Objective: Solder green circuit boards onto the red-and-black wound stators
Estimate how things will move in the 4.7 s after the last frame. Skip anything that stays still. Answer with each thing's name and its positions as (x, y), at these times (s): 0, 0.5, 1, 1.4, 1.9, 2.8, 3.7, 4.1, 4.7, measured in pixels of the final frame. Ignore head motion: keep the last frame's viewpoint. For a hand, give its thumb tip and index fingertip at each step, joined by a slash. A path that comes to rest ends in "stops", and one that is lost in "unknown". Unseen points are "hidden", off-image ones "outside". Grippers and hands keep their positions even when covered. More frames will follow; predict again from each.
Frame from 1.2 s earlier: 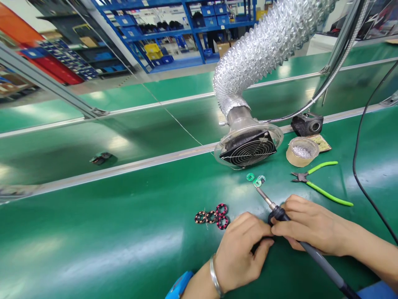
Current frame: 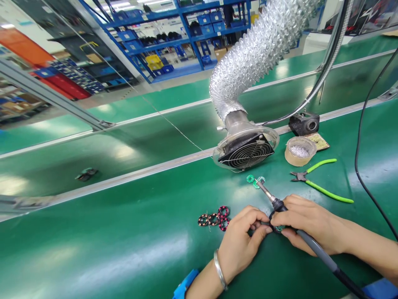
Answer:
soldering iron: (298, 232) (298, 232) (303, 235) (300, 238) (333, 250) (328, 254) (307, 228) (309, 227) (332, 218)
solder wire: (158, 112) (158, 112) (158, 112) (158, 112) (158, 112) (158, 112) (158, 112) (158, 112) (162, 100)
left hand: (268, 227)/(270, 227) (273, 226)/(272, 229) (272, 225)/(272, 230) (268, 226)/(271, 231) (268, 229)/(274, 234) (268, 230)/(274, 235) (267, 230)/(273, 235) (268, 231)/(274, 235) (237, 180)/(236, 175)
right hand: (287, 227)/(273, 228) (289, 228)/(274, 230) (288, 231)/(273, 232) (290, 236)/(275, 235) (317, 249)/(297, 235) (315, 251)/(301, 249) (292, 220)/(276, 215) (293, 217)/(278, 211) (307, 200)/(295, 194)

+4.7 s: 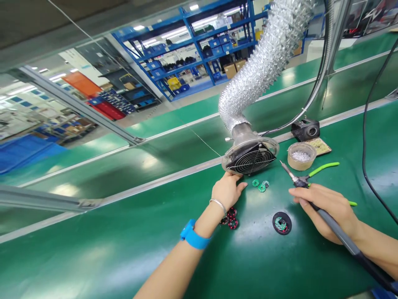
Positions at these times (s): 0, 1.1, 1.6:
soldering iron: (323, 215) (335, 250) (321, 254)
solder wire: (183, 122) (168, 135) (180, 149)
left hand: (244, 184)/(243, 179) (263, 233)/(269, 236) (265, 234)/(270, 234)
right hand: (303, 200)/(290, 194) (323, 246)/(306, 242) (312, 248)/(297, 251)

